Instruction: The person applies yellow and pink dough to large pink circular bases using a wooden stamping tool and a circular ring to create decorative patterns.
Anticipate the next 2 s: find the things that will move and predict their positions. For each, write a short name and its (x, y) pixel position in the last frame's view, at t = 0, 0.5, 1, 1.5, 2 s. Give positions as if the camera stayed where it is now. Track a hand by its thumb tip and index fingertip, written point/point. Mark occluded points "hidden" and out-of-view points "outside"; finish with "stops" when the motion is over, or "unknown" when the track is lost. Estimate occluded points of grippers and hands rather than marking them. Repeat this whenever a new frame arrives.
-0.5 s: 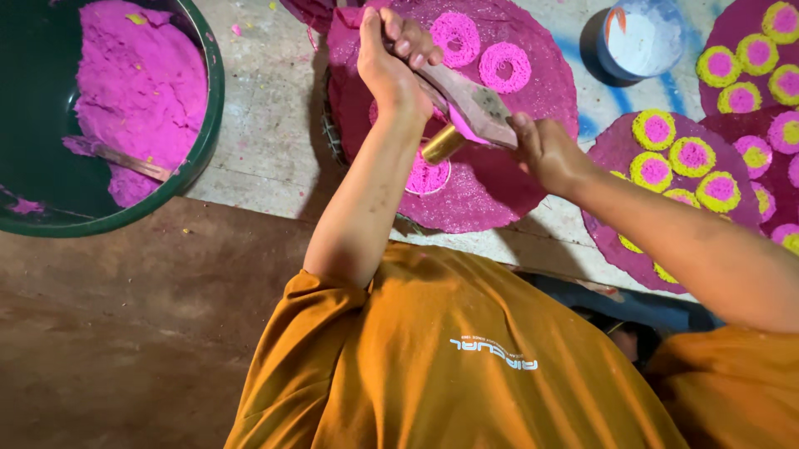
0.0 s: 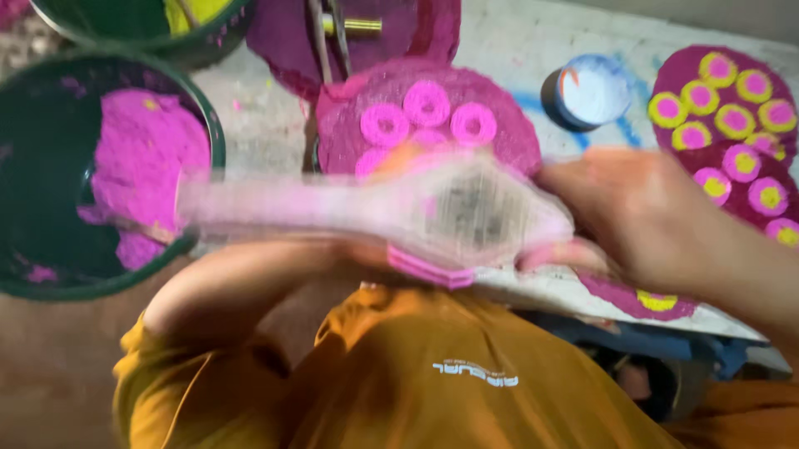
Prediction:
wooden press plunger with white piston: (449, 212) (485, 383) (513, 241) (513, 194) (498, 184)
wooden dough press holder with brass barrel: (427, 271) (410, 384) (347, 221) (407, 228) (399, 221)
left hand: (471, 269)/(494, 198) (440, 371)/(462, 340) (357, 257)/(392, 253) (418, 276)/(426, 271) (421, 257)/(429, 248)
right hand: (535, 269)/(547, 204) (549, 387)/(551, 347) (580, 214)/(589, 221) (535, 252)/(553, 241) (575, 227)/(585, 226)

